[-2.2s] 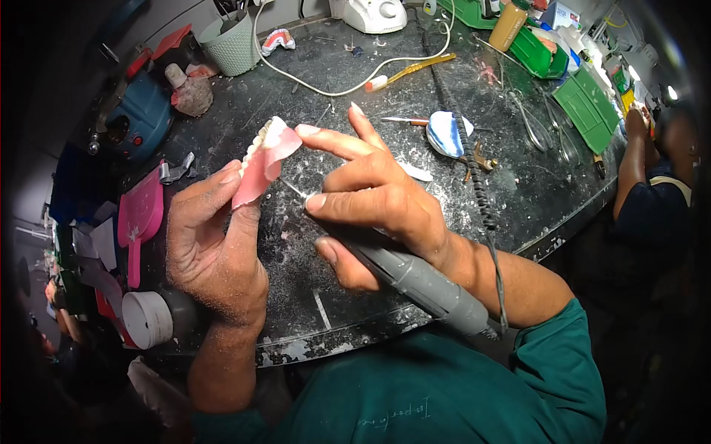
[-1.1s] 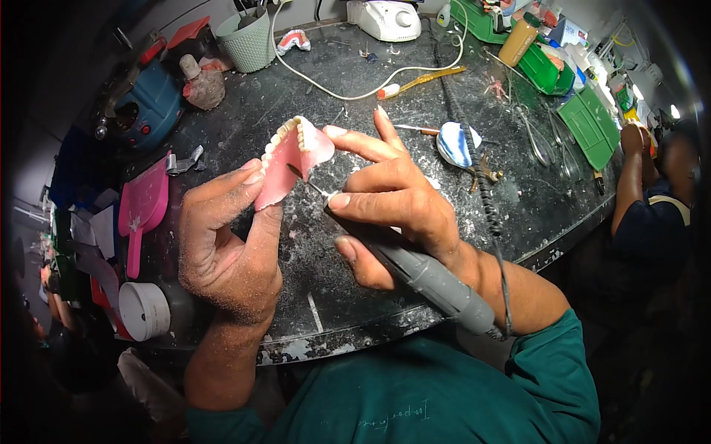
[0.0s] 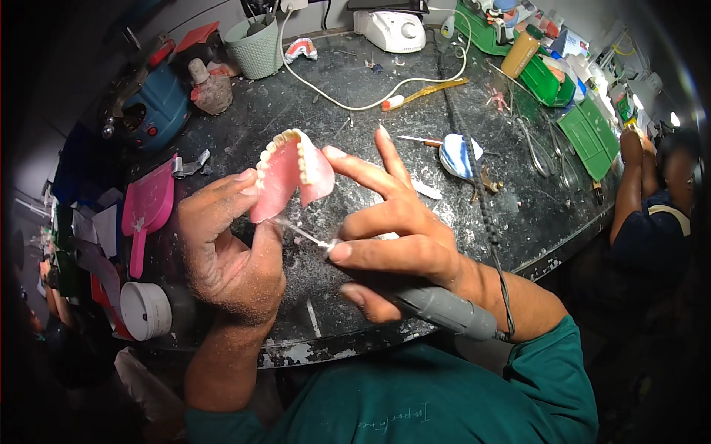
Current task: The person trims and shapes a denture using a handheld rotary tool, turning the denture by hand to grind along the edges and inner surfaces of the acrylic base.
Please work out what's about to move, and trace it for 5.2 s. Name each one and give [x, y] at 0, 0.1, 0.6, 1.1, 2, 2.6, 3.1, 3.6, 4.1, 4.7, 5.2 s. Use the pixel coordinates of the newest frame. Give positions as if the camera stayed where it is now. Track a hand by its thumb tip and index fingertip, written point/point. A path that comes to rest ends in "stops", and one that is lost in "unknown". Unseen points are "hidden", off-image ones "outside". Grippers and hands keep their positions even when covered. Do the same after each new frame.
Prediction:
pink denture with white teeth: [291, 170] [293, 172] [294, 178] [301, 179] [298, 178] [298, 176] [295, 181] [336, 198] [304, 185] stops
gray corded rotary tool: [423, 299] [425, 296] [407, 292] [410, 291] [414, 299] [411, 304] [434, 249] [443, 244] [443, 262] [414, 287] [410, 292]
left hand: [270, 202]/[251, 189] [273, 202]/[239, 195] [285, 207]/[237, 213] [289, 207]/[239, 212] [289, 206]/[240, 206] [284, 208]/[240, 204] [284, 205]/[239, 199] [335, 216]/[301, 171] [279, 202]/[264, 174] [284, 200]/[258, 186] [284, 202]/[258, 188]
right hand: [340, 279]/[334, 255] [343, 281]/[341, 254] [338, 266]/[343, 246] [335, 273]/[342, 254] [338, 278]/[336, 263] [337, 289]/[332, 274] [347, 210]/[373, 176] [349, 215]/[378, 169] [360, 237]/[362, 183] [336, 252]/[342, 220] [338, 255]/[342, 226]

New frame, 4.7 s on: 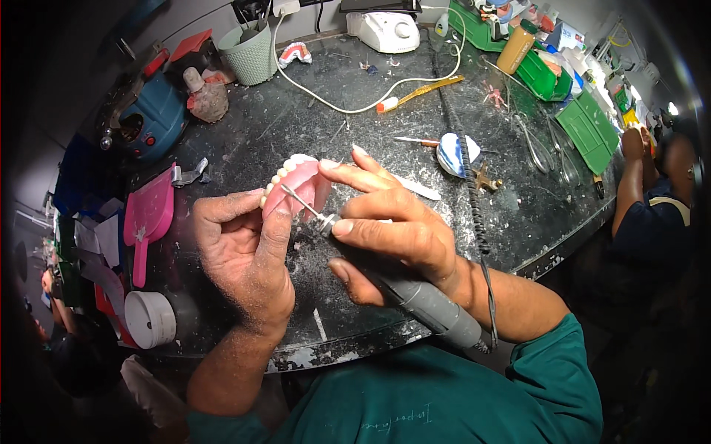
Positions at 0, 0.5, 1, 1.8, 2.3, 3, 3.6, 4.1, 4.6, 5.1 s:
gray corded rotary tool: [411, 291] [407, 296] [416, 291] [413, 295] [421, 294] [419, 302] [421, 304] [419, 298] [418, 299] [414, 304]
left hand: [280, 208]/[253, 196] [280, 210]/[254, 198] [280, 208]/[263, 176] [276, 212]/[257, 189] [277, 218]/[254, 190] [278, 223]/[253, 198] [285, 228]/[254, 200] [283, 223]/[257, 198] [286, 229]/[249, 196] [281, 223]/[254, 198]
right hand: [334, 258]/[336, 227] [335, 261]/[337, 233] [338, 256]/[349, 222] [336, 259]/[341, 232] [338, 272]/[347, 232] [337, 278]/[347, 240] [347, 275]/[354, 241] [345, 272]/[351, 239] [338, 282]/[334, 245] [334, 282]/[338, 245]

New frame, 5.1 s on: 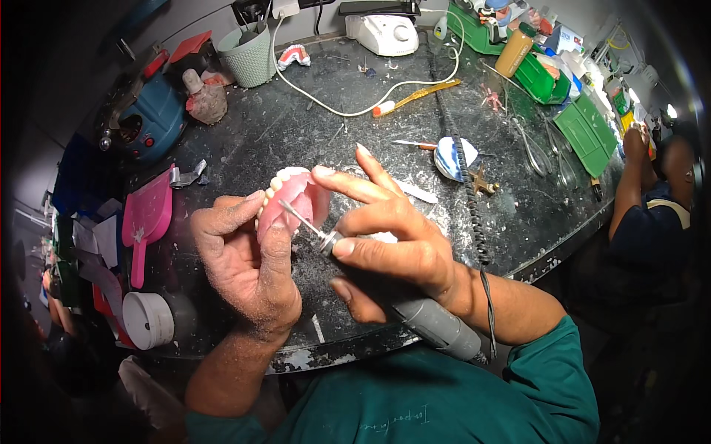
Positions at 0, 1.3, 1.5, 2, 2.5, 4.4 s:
pink denture with white teeth: [292, 201] [295, 201] [296, 200] [328, 193] [303, 183] [300, 181]
gray corded rotary tool: [411, 306] [424, 293] [422, 278] [444, 246] [450, 263] [447, 271]
left hand: [279, 225]/[253, 200] [264, 219]/[240, 196] [266, 214]/[240, 179] [286, 218]/[300, 177] [263, 204]/[276, 160] [270, 211]/[267, 165]
right hand: [332, 285]/[335, 248] [339, 271]/[361, 231] [338, 260]/[364, 216] [351, 206]/[377, 162] [365, 219]/[388, 177] [359, 232]/[380, 188]

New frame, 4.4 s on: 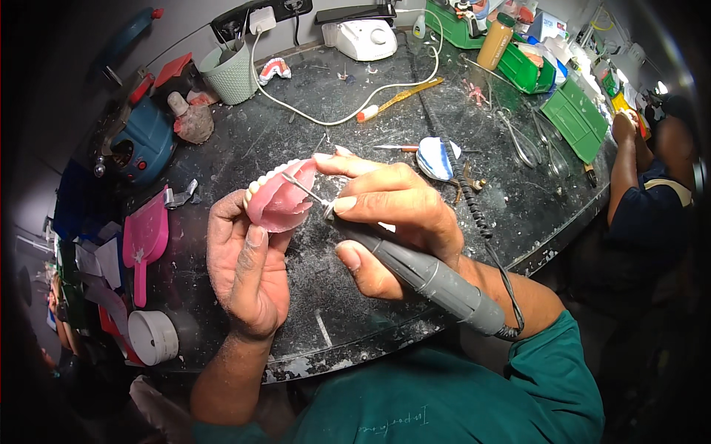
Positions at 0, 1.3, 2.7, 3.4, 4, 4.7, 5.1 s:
pink denture with white teeth: [281, 195] [296, 221] [268, 204] [270, 199] [271, 197] [271, 202] [270, 204]
gray corded rotary tool: [425, 275] [424, 256] [432, 284] [441, 277] [447, 277] [443, 283] [441, 284]
left hand: [255, 226]/[249, 183] [307, 240]/[275, 192] [281, 232]/[253, 190] [274, 232]/[253, 193] [280, 230]/[255, 196] stops
right hand: [338, 242]/[348, 199] [336, 219]/[339, 175] [355, 265]/[354, 227] [356, 254]/[360, 218] [370, 258]/[365, 222] [362, 264]/[363, 228] [363, 266]/[365, 226]

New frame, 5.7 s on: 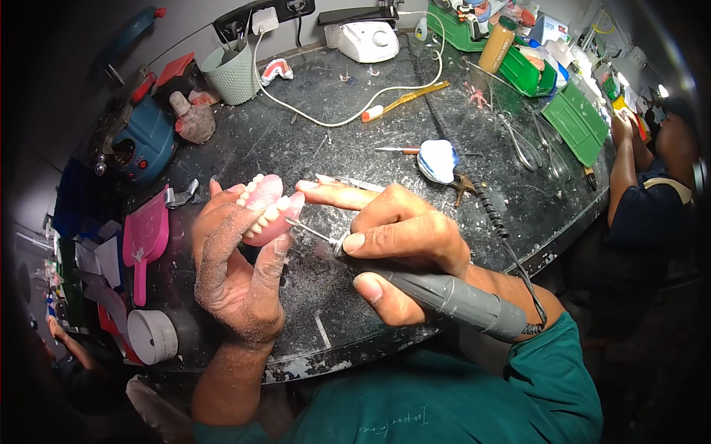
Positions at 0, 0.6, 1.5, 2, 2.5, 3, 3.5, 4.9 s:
right hand: [360, 276]/[361, 236] [350, 276]/[349, 243] [339, 280]/[342, 241] [347, 281]/[345, 248] [352, 283]/[346, 251] [346, 285]/[342, 256] [345, 288]/[338, 260] [347, 283]/[344, 249]

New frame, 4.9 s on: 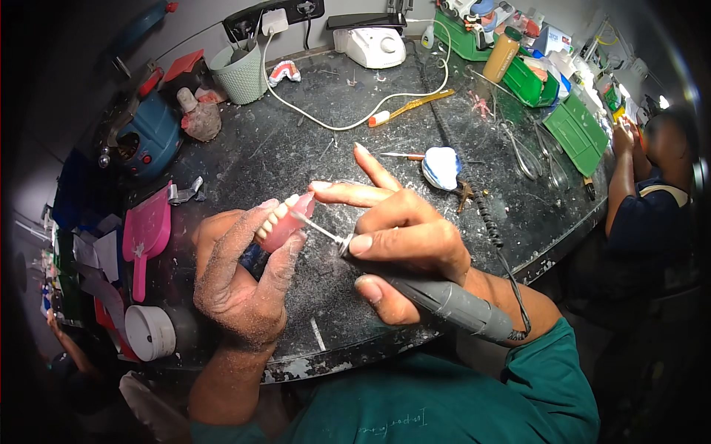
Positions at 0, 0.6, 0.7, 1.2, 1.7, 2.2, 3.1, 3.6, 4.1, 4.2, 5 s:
pink denture with white teeth: [284, 221] [283, 220] [283, 220] [283, 221] [286, 202] [284, 201] [286, 208] [280, 213] [271, 218] stops
gray corded rotary tool: [433, 294] [431, 292] [431, 298] [433, 294] [435, 284] [437, 287] [418, 306] [414, 310] [411, 314] [410, 318] [405, 323]
left hand: [292, 239]/[266, 206] [290, 237]/[265, 204] [290, 237]/[265, 203] [286, 235]/[262, 200] [285, 229]/[266, 206] [286, 229]/[266, 208] [271, 238]/[273, 225] [270, 241]/[269, 225] [267, 242]/[267, 230] stops
right hand: [351, 282]/[352, 248] [352, 287]/[348, 249] [349, 283]/[348, 249] [351, 286]/[343, 254] [354, 271]/[355, 231] [358, 277]/[356, 242] [337, 292]/[332, 261] [335, 296]/[330, 262] [335, 306]/[327, 274] [334, 307]/[324, 278] [329, 308]/[321, 277]

